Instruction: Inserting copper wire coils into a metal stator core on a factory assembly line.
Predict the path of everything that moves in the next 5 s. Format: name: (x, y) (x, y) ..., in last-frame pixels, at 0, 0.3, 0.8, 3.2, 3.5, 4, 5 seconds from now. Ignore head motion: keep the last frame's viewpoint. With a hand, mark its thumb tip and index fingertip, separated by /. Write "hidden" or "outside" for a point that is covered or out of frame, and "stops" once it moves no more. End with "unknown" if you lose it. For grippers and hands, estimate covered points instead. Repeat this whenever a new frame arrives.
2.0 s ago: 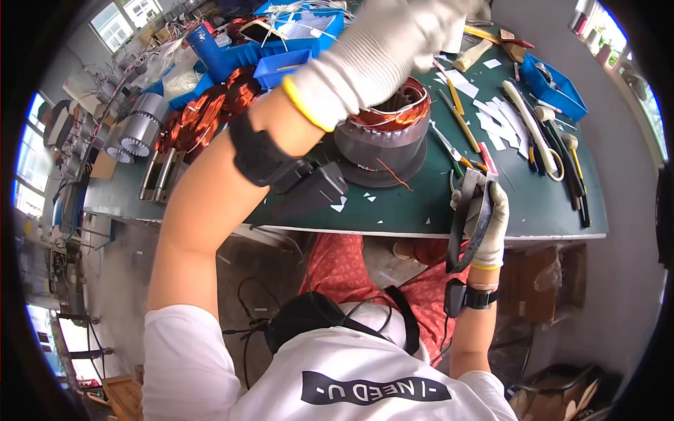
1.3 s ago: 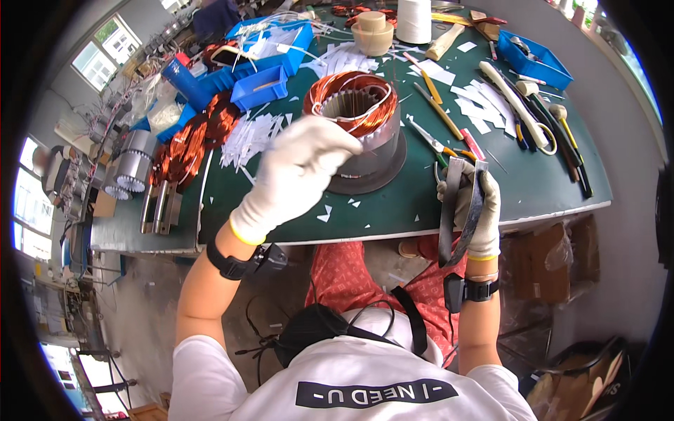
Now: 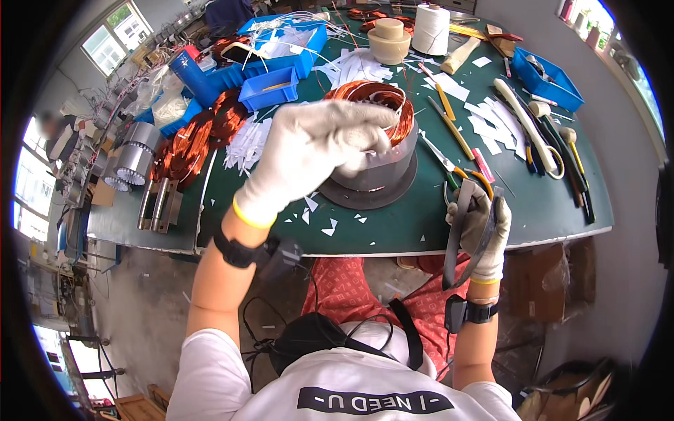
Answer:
black U-shaped wire scraper: (469, 234) (459, 238) (411, 236) (419, 209) (432, 203) (407, 237) (422, 177)
left hand: (374, 138)/(385, 129) (382, 157)/(402, 147) (377, 162)/(395, 163) (383, 169)/(390, 166) (385, 166)/(391, 164) (382, 170)/(390, 167) (389, 169)/(394, 162)
right hand: (505, 198)/(466, 183) (488, 212)/(460, 189) (418, 191)/(396, 190) (393, 212)/(413, 187) (396, 203)/(416, 180) (413, 191)/(391, 191) (398, 199)/(413, 173)

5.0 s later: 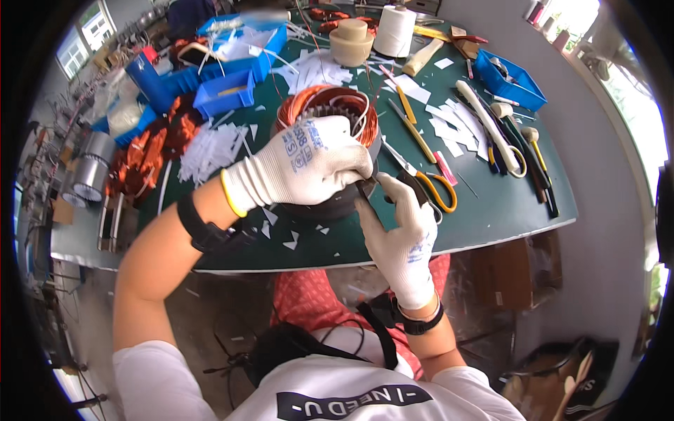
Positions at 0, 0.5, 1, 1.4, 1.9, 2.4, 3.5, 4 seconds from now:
black U-shaped wire scraper: (392, 192) (392, 190) (379, 224) (382, 258) (406, 220) (404, 222) (471, 284) (515, 205)
left hand: (359, 184)/(363, 178) (360, 177)/(364, 174) (360, 178)/(364, 177) (362, 188)/(364, 183) (362, 184)/(365, 180) (362, 183)/(364, 178) (250, 186)/(260, 176) (239, 206)/(244, 195)
right hand: (367, 213)/(383, 188) (370, 212)/(388, 186) (373, 210)/(384, 191) (394, 209)/(367, 212) (369, 225)/(387, 200) (375, 226)/(392, 203) (501, 253)/(481, 231) (508, 187)/(526, 160)

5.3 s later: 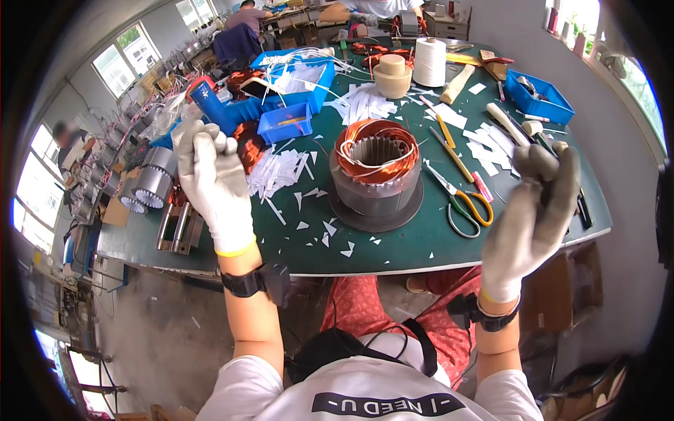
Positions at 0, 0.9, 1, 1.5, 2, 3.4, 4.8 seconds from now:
left hand: (215, 139)/(215, 124) (243, 145)/(245, 128) (235, 142)/(237, 123) (325, 144)/(318, 134) (305, 121)/(309, 117) (337, 209)/(341, 184) (306, 238)/(296, 214)
right hand: (497, 184)/(522, 144) (389, 344)/(387, 327) (388, 348)/(389, 331) (453, 140)/(456, 123) (396, 107)/(390, 101) (414, 194)/(412, 184) (526, 205)/(527, 181)

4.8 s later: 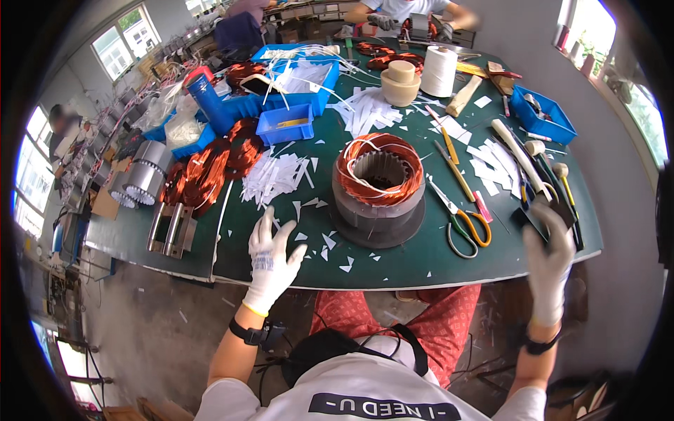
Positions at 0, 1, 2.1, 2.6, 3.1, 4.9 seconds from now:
white marker with pink tip: (539, 137) (539, 137) (539, 137) (539, 137) hidden (496, 231)
left hand: (299, 248)/(289, 223) (294, 250)/(286, 238) (176, 177)/(184, 150) (355, 175)/(341, 155) (347, 175)/(332, 147) (372, 284)/(370, 281)
right hand: (526, 231)/(529, 208) (361, 85)/(361, 85) (598, 164)/(578, 143) (572, 178)/(571, 176) (526, 136)/(524, 130) (471, 222)/(455, 221)

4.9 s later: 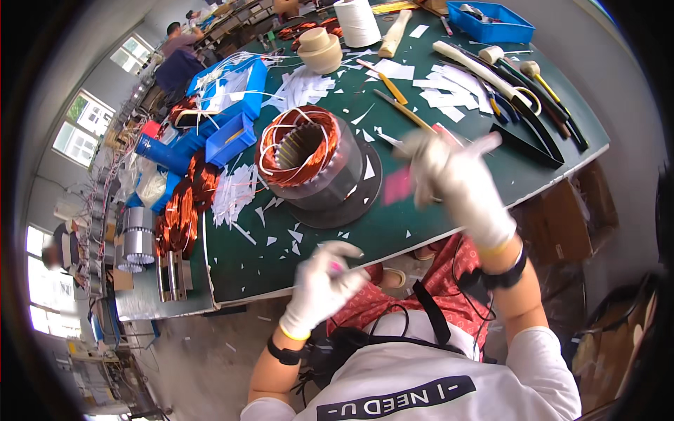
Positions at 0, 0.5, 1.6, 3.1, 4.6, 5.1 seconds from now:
white marker with pink tip: (448, 161) (326, 65) (395, 164) (502, 103) hidden hidden
pink marker cap: (336, 268) (303, 249) (303, 250) (506, 138) hidden hidden
left hand: (350, 262)/(348, 259) (316, 237)/(313, 239) (313, 238)/(310, 238) (284, 222)/(280, 214) (322, 238)/(297, 212) (306, 225)/(281, 188)
right hand: (418, 161)/(405, 166) (319, 91)/(326, 96) (373, 159)/(368, 160) (502, 98)/(492, 107) (413, 217)/(404, 197) (390, 203)/(397, 171)

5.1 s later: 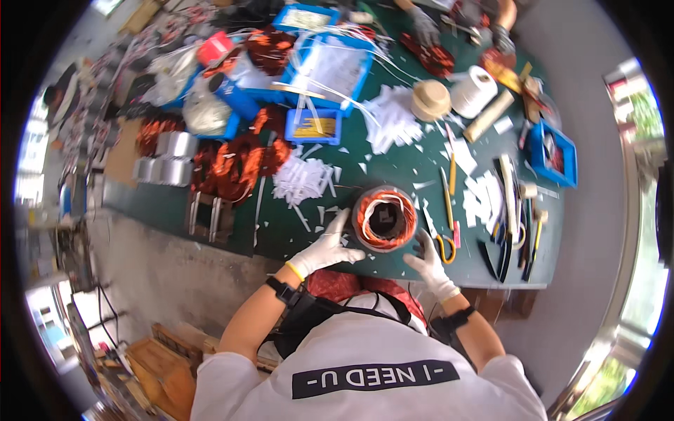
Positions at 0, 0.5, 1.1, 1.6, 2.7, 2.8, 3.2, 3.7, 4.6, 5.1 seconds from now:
metal stator with copper windings: (384, 219) (390, 217) (295, 264) (165, 292) (123, 162) stops
left hand: (361, 254)/(348, 207) (387, 224)/(365, 195) (293, 266)/(296, 244) (175, 297)/(178, 286) (124, 168)/(130, 164) (123, 168)/(130, 166) (133, 189)/(136, 188) (171, 221)/(173, 218) (315, 202)/(323, 173) (308, 218)/(311, 181)
right hand: (406, 256)/(418, 231) (404, 224)/(408, 204) (318, 266)/(319, 248) (174, 286)/(184, 267) (123, 162)/(137, 149) (123, 170)/(134, 160) (204, 283)/(215, 283) (231, 301)/(239, 298) (317, 346)/(322, 343) (374, 264)/(378, 259)

